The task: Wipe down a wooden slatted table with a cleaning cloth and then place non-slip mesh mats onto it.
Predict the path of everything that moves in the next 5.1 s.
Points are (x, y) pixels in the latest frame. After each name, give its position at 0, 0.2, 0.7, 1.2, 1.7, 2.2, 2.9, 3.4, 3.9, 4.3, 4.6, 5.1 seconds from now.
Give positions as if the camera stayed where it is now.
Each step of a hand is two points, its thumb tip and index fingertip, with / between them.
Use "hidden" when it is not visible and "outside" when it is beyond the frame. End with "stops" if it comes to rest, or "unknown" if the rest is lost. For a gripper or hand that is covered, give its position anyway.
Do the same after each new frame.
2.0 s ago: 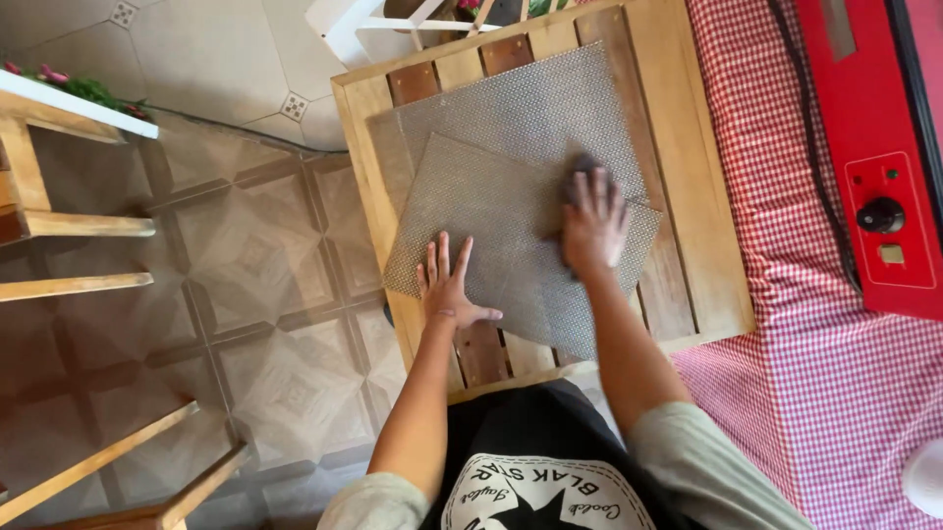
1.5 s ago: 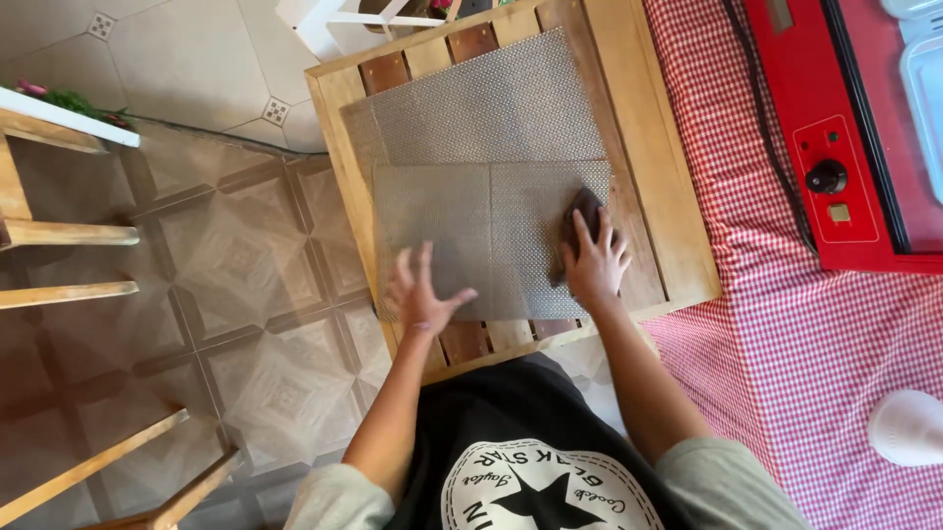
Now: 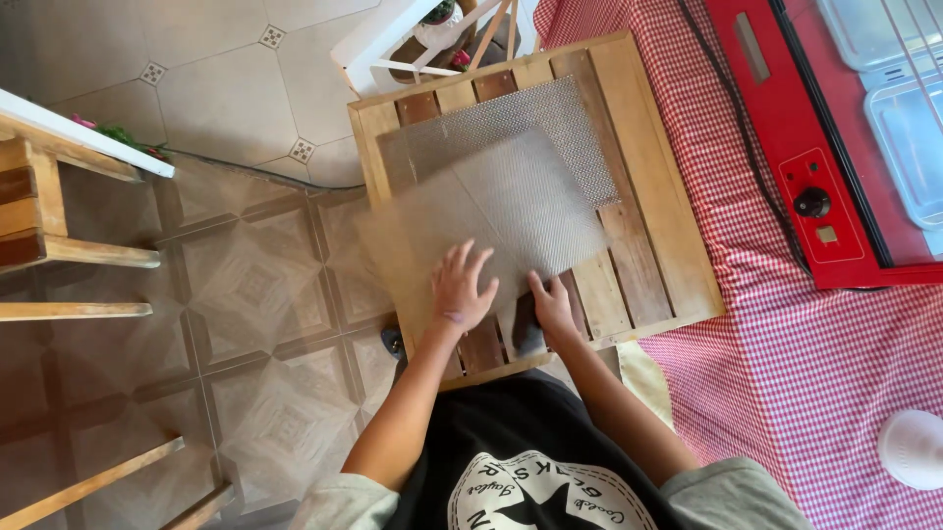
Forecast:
dark brown cleaning cloth: (528, 324) (553, 331) (557, 249) (476, 260) (604, 223) (468, 256) (588, 180) (489, 215) (587, 177) (505, 241) (614, 216) (553, 259)
gray woven mesh mat: (483, 233) (506, 235) (505, 245) (501, 237) (499, 234) (502, 249) (502, 246) (506, 246) (500, 247) (502, 245) (505, 250) (503, 228)
left hand: (497, 279)/(490, 249) (491, 316)/(492, 277) (482, 316)/(489, 277) (485, 326)/(441, 246) (485, 325)/(441, 241) (474, 309)/(449, 249) (480, 331)/(438, 247) (477, 328)/(441, 245) (478, 328)/(442, 243) (480, 330)/(441, 245) (485, 332)/(445, 247) (524, 309)/(458, 278)
right hand: (534, 272)/(531, 270) (540, 294)/(548, 290) (554, 238)/(567, 218) (463, 279)/(462, 243) (587, 243)/(594, 213) (429, 277)/(423, 242) (562, 183)/(568, 161) (460, 231)/(460, 197) (557, 189)/(558, 161) (490, 264)/(486, 234) (585, 232)/(594, 203) (537, 270)/(542, 244)

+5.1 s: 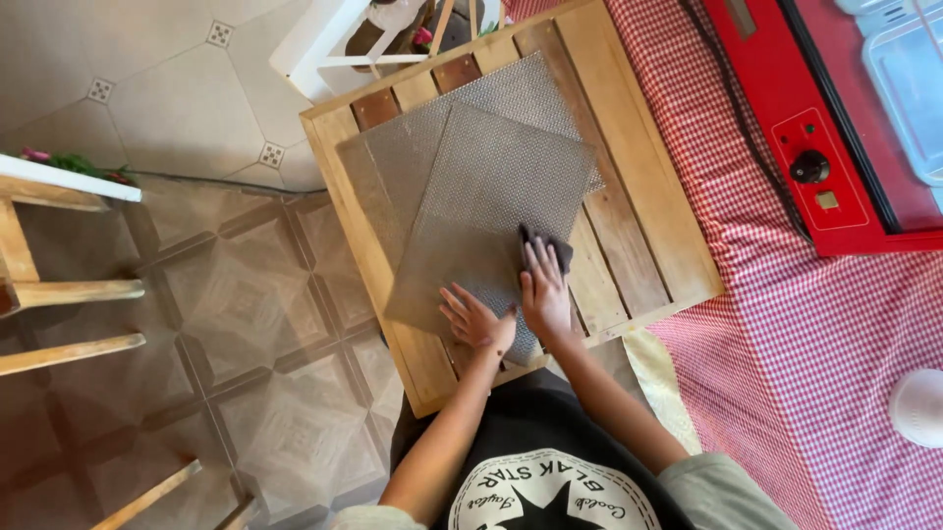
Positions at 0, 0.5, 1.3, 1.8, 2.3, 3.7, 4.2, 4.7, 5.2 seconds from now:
dark brown cleaning cloth: (544, 256) (536, 232) (477, 294) (527, 260) (501, 270) (568, 235) (463, 235) (586, 167) (543, 258)
gray woven mesh mat: (489, 228) (505, 245) (479, 271) (489, 251) (486, 257) (484, 251) (488, 243) (489, 242) (501, 265)
left hand: (520, 307)/(449, 283) (553, 355)/(551, 323) (447, 312)/(443, 276) (490, 332)/(445, 248) (481, 325)/(445, 252) (493, 332)/(443, 250) (490, 332)/(437, 259) (493, 332)/(444, 250) (502, 339)/(448, 264)
right hand: (528, 269)/(531, 241) (508, 245)/(506, 217) (445, 324)/(440, 285) (512, 281)/(509, 249) (506, 294)/(496, 270) (545, 253)/(542, 224) (439, 260)/(430, 233) (568, 187)/(568, 162) (526, 282)/(531, 253)

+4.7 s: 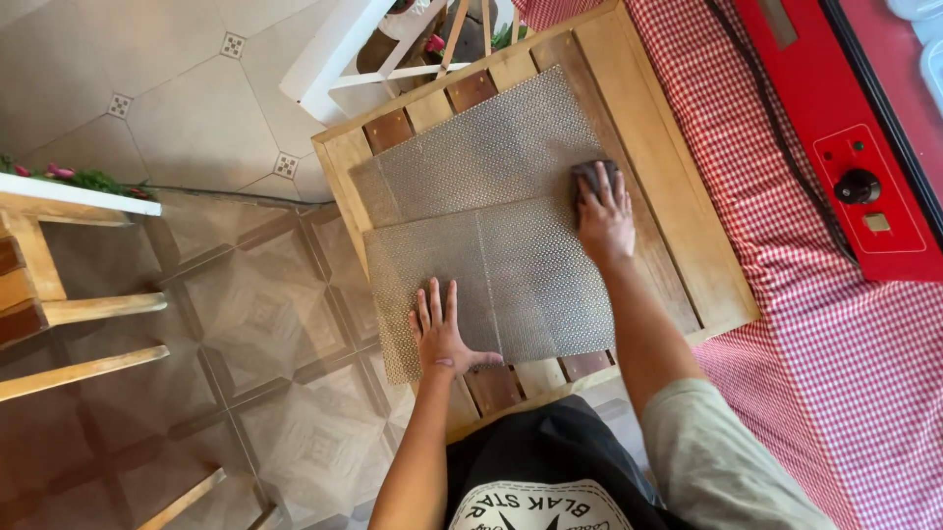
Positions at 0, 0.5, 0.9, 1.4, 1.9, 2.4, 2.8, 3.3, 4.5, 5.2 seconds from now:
dark brown cleaning cloth: (595, 188) (550, 287) (593, 301) (609, 300) (558, 296) (447, 234) (443, 216) (415, 211) (515, 197) (473, 206)
gray woven mesh mat: (491, 286) (499, 304) (538, 333) (556, 337) (535, 338) (526, 343) stops
gray woven mesh mat: (477, 158) (477, 158) (477, 158) (477, 158) (477, 158) (477, 158) (487, 184) (457, 194) (460, 194) (453, 199)
left hand: (499, 363)/(448, 279) (509, 369)/(452, 293) (534, 382)/(495, 316) (530, 393)/(512, 328) (497, 377)/(482, 322) (380, 318)/(366, 271) (295, 270)/(279, 223) (380, 256)/(372, 168) (374, 271)/(384, 172) (373, 273)/(380, 173)
right hand: (576, 209)/(576, 183) (533, 311)/(538, 282) (577, 327)/(578, 299) (609, 325)/(595, 299) (567, 309)/(559, 286) (416, 245)/(434, 215) (404, 220)/(430, 199) (385, 224)/(404, 209) (494, 203)/(508, 204) (466, 228)/(464, 212)

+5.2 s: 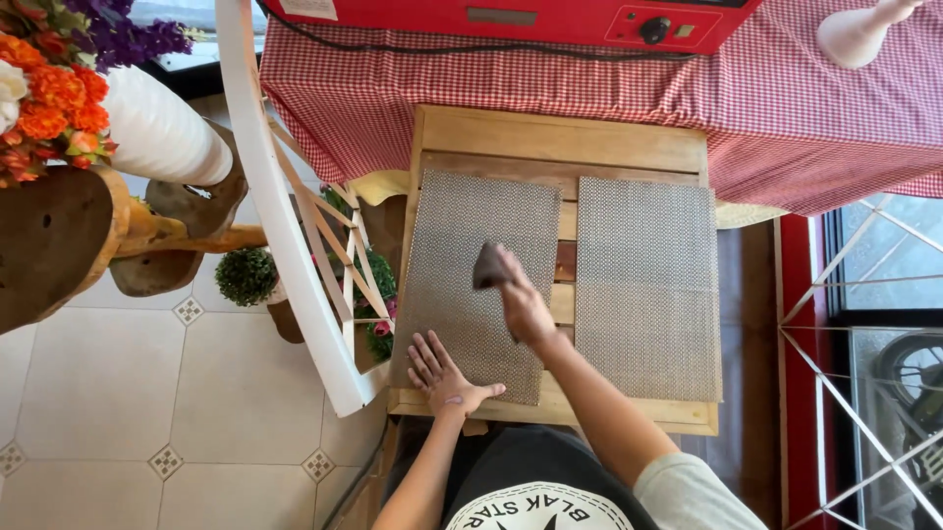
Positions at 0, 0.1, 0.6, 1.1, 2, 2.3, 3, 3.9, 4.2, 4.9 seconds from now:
dark brown cleaning cloth: (494, 269) (475, 303) (490, 275) (505, 202) (464, 249) (484, 182) (431, 285) (475, 287) (505, 300) (544, 190)
gray woven mesh mat: (479, 283) (479, 284) (479, 283) (473, 276) (483, 272) (489, 269) (482, 267) (491, 263) stops
left hand: (503, 389)/(424, 332) (504, 388)/(425, 332) (507, 392)/(426, 332) (504, 381)/(424, 324) (503, 380)/(425, 321) (500, 382)/(427, 318) (498, 380)/(423, 319) (501, 378)/(430, 312) stops
right hand: (508, 285)/(494, 280) (496, 316)/(478, 307) (485, 298)/(487, 283) (504, 218)/(502, 207) (463, 268)/(467, 266) (480, 200)/(483, 191) (431, 305)/(436, 297) (476, 309)/(480, 303) (500, 321)/(501, 304) (540, 196)/(546, 185)

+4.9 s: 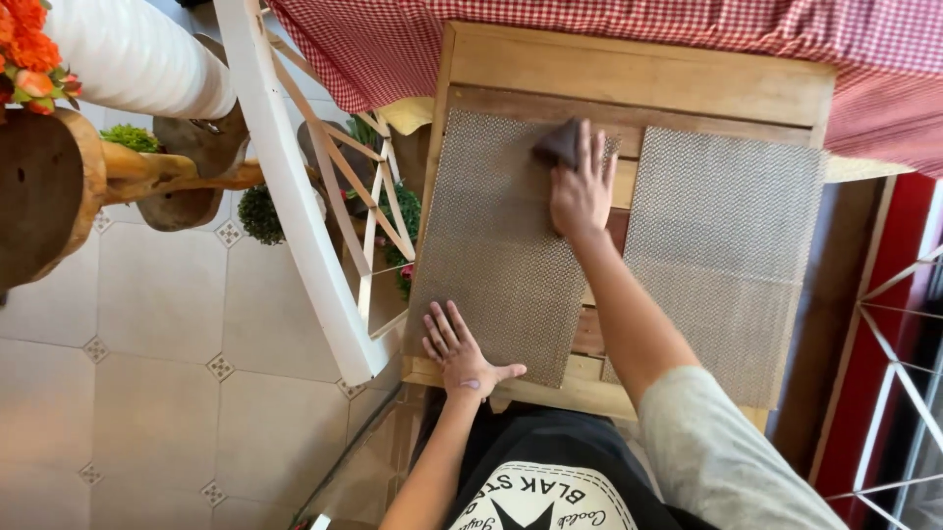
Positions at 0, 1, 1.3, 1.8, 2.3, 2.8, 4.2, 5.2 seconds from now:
dark brown cleaning cloth: (563, 153) (547, 227) (558, 282) (547, 220) (512, 205) (536, 223) (526, 180) (538, 149)
gray woven mesh mat: (510, 243) (493, 241) (492, 204) (479, 232) (479, 224) (477, 225) (470, 229) (463, 199)
left hand: (525, 366)/(445, 299) (529, 356)/(444, 296) (534, 310)/(456, 277) (520, 332)/(505, 291) (503, 305)/(464, 230) (506, 299)/(464, 224) (502, 301)/(458, 226) (497, 175)/(500, 142)
right hand: (557, 162)/(565, 147) (545, 236)/(543, 217) (549, 286)/(565, 265) (537, 244)/(546, 222) (487, 224)/(494, 211) (523, 244)/(532, 240) (497, 210)/(505, 202) (509, 172)/(515, 160)

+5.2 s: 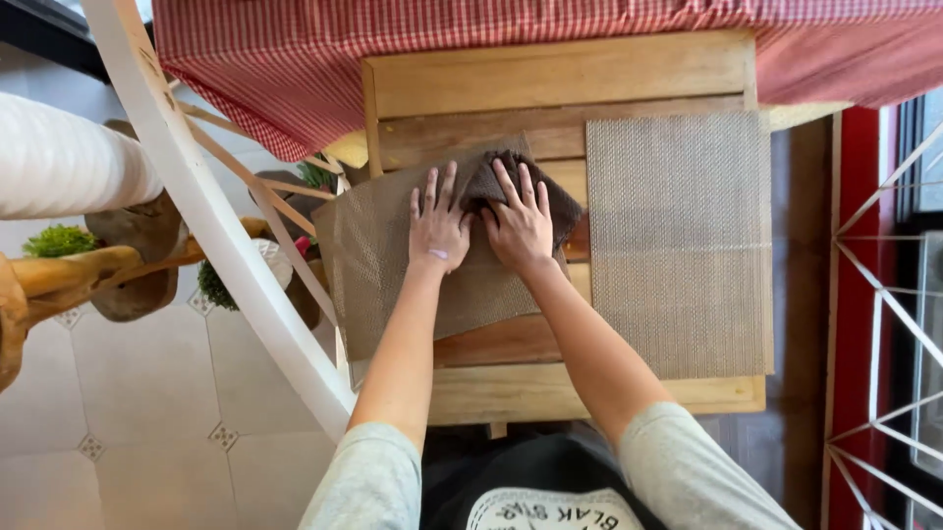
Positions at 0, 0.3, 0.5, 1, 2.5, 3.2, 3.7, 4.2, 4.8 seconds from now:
dark brown cleaning cloth: (513, 193) (538, 290) (538, 273) (533, 281) (546, 288) (553, 380) (642, 363) (614, 358) (476, 380)
gray woven mesh mat: (435, 247) (441, 246) (439, 243) (440, 245) (491, 274) (510, 343) (494, 319) (507, 320) (464, 343)
left hand: (469, 217)/(470, 182) (471, 210)/(472, 171) (473, 209)/(474, 171) (468, 206)/(465, 167) (414, 290)/(401, 271) (432, 396)/(449, 401) (461, 409)/(470, 406) (471, 438)/(476, 426) (476, 439)/(419, 383)
right hand: (483, 219)/(489, 204) (508, 313)/(517, 312) (504, 295)/(508, 286) (506, 302)/(510, 303) (551, 292)/(548, 281) (658, 317)/(607, 295) (659, 351)/(660, 337) (630, 352)/(634, 327) (463, 420)/(476, 398)

